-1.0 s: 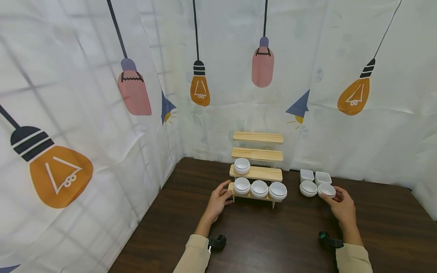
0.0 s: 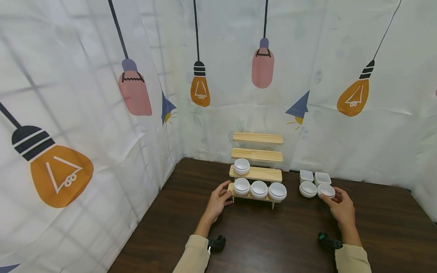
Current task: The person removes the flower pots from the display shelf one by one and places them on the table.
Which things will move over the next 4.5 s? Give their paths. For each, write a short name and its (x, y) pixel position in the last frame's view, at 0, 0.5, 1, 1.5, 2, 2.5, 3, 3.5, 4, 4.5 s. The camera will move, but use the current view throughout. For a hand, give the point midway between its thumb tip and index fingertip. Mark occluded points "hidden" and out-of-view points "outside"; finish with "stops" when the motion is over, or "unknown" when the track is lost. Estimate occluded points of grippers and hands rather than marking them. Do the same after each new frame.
right hand: (325, 192) (325, 192) (326, 192) (331, 186) (319, 177) (303, 174) (282, 177) (269, 177) (258, 169) (248, 166)

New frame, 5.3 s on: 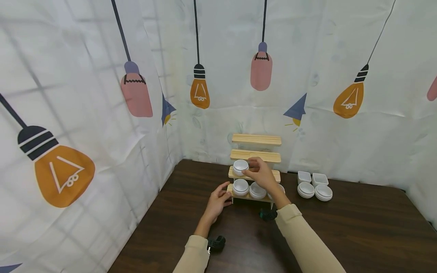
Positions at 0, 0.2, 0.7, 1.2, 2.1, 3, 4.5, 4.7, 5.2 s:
round white flower pot: (240, 168) (240, 167) (240, 167) (241, 167) (241, 167) (240, 169) (249, 168) (251, 168) (253, 170)
right hand: (239, 166) (237, 166) (235, 167) (236, 167) (236, 167) (235, 169) (243, 169) (245, 169) (248, 171)

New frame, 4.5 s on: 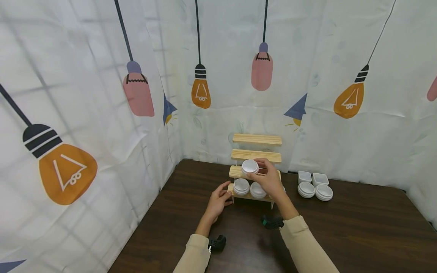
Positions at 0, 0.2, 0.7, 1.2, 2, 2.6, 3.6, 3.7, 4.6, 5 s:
round white flower pot: (250, 168) (251, 168) (254, 170) (259, 171) (269, 172) (279, 175) (288, 183) (289, 183) (296, 184) (296, 185)
right hand: (244, 168) (246, 168) (249, 170) (253, 172) (263, 174) (275, 175) (285, 185) (286, 185) (292, 185) (293, 186)

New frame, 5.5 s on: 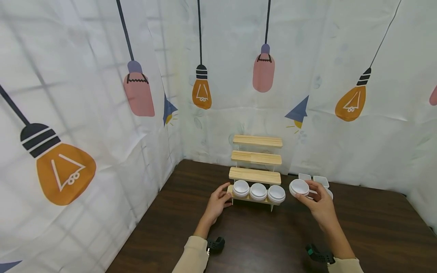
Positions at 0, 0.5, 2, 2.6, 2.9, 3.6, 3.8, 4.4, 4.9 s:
round white flower pot: (299, 188) (302, 189) (306, 195) (309, 198) (309, 200) (308, 205) stops
right hand: (296, 189) (299, 190) (303, 197) (306, 199) (306, 202) (305, 205) stops

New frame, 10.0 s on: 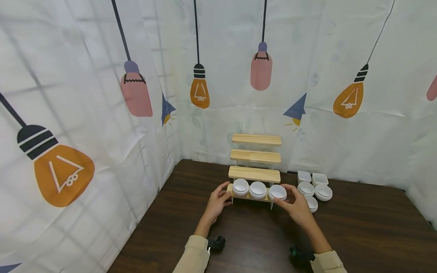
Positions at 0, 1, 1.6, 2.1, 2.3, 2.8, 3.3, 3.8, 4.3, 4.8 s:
round white flower pot: (278, 193) (279, 193) (285, 190) (292, 189) (297, 189) (308, 194) (319, 195) (324, 195) (328, 197) (330, 198)
right hand: (272, 193) (273, 195) (280, 192) (288, 189) (292, 189) (303, 194) (316, 195) (321, 196) (325, 198) (327, 199)

